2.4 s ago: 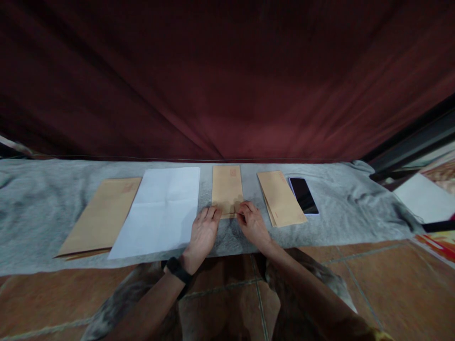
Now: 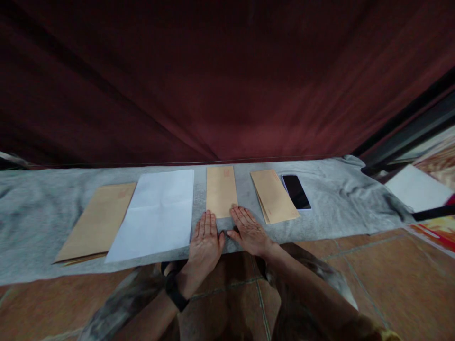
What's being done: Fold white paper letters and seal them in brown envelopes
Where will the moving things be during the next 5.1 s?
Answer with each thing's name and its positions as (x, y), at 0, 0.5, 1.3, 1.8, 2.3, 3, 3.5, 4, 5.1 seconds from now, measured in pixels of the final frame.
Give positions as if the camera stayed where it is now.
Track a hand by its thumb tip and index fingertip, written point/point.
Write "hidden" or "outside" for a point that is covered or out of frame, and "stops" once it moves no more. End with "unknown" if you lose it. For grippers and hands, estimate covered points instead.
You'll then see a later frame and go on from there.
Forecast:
left hand: (221, 233)/(214, 216) (220, 218)/(213, 212) (215, 213)/(205, 207) (214, 214)/(206, 210) (214, 214)/(205, 212) (212, 212)/(208, 219) stops
right hand: (229, 233)/(231, 211) (230, 232)/(233, 211) (231, 228)/(231, 211) (229, 229)/(231, 211) (228, 229)/(231, 211) (229, 229)/(232, 212) (214, 207)/(213, 196) (218, 192)/(218, 182) (215, 180)/(216, 170)

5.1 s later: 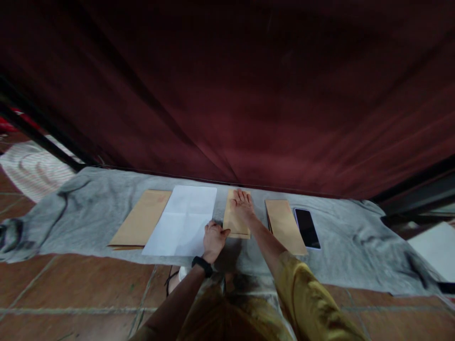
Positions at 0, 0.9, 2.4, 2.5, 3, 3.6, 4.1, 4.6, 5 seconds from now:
small brown envelope: (238, 213) (239, 213) (241, 217) stops
left hand: (227, 231)/(223, 237) (229, 230)/(225, 237) (246, 247)/(243, 243) (244, 248)/(241, 244) (240, 244)/(233, 237) (234, 243)/(230, 233) stops
right hand: (235, 201)/(236, 192) (238, 255)/(241, 238) (249, 244)/(251, 247) (252, 243)/(255, 247) (255, 243)/(256, 242) (255, 243)/(253, 236) (238, 258)/(235, 242) (248, 259)/(246, 242) (249, 259)/(247, 243)

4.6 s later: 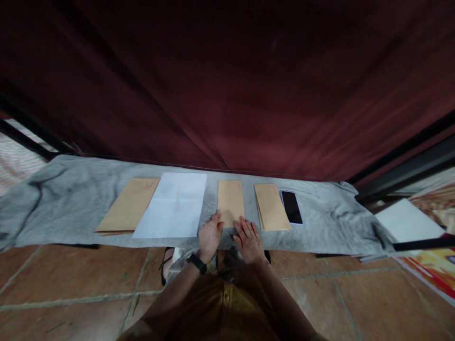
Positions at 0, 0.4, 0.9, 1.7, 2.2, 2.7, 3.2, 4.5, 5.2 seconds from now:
left hand: (221, 224)/(221, 217) (221, 224)/(222, 215) (252, 231)/(251, 219) (241, 231)/(236, 213) (231, 232)/(226, 215) (227, 223)/(226, 211) unknown
right hand: (237, 237)/(235, 222) (238, 237)/(236, 223) (240, 239)/(237, 224) (238, 237)/(237, 223) (240, 233)/(242, 219) (245, 217)/(244, 210) (236, 220)/(232, 219) (242, 222)/(242, 223) (224, 241)/(225, 226)

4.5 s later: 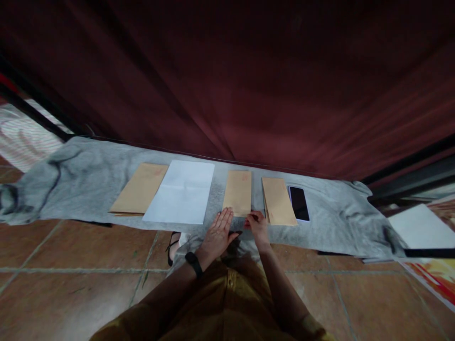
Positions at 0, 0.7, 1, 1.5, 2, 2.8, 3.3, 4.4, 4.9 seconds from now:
left hand: (236, 233)/(234, 213) (227, 232)/(232, 215) (228, 234)/(228, 214) (234, 235)/(230, 213) (236, 236)/(236, 217) (232, 235)/(227, 215) (240, 233)/(243, 217) (229, 232)/(230, 214) (233, 233)/(232, 215)
right hand: (248, 214)/(248, 214) (229, 230)/(231, 216) (232, 230)/(235, 216) (243, 231)/(246, 217) (241, 229)/(242, 215) (241, 230)/(241, 216) (245, 230)/(242, 216) (233, 226)/(231, 214) (239, 227)/(239, 215)

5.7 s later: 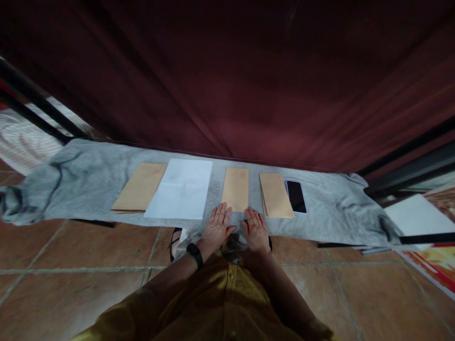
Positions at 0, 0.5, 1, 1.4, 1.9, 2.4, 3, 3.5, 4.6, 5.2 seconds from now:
left hand: (233, 227)/(230, 209) (232, 226)/(230, 209) (232, 229)/(227, 209) (231, 229)/(225, 209) (232, 228)/(224, 210) (230, 207)/(223, 204) (232, 206)/(227, 208) (235, 206)/(230, 207) (233, 214)/(232, 215) (232, 208)/(232, 205)
right hand: (245, 223)/(246, 211) (235, 223)/(235, 211) (239, 224)/(239, 211) (240, 224)/(242, 211) (241, 225)/(244, 212) (240, 225)/(244, 211) (240, 225)/(243, 212) (244, 222)/(245, 209) unknown

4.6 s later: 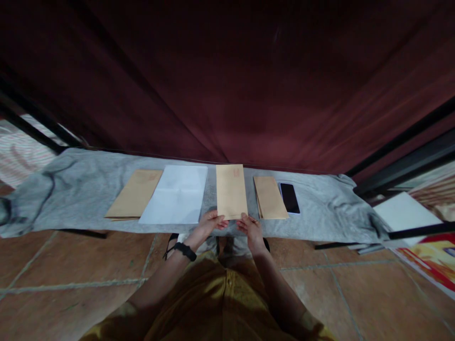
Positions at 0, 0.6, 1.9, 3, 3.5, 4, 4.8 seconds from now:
small brown envelope: (231, 191) (231, 187) (241, 198) (267, 194) (271, 196) (270, 196) (267, 196)
left hand: (228, 216)/(227, 218) (227, 211)/(227, 207) (241, 223)/(244, 210) (260, 212)/(258, 209) (264, 214)/(262, 211) (253, 216)/(254, 213) (187, 223)/(182, 213)

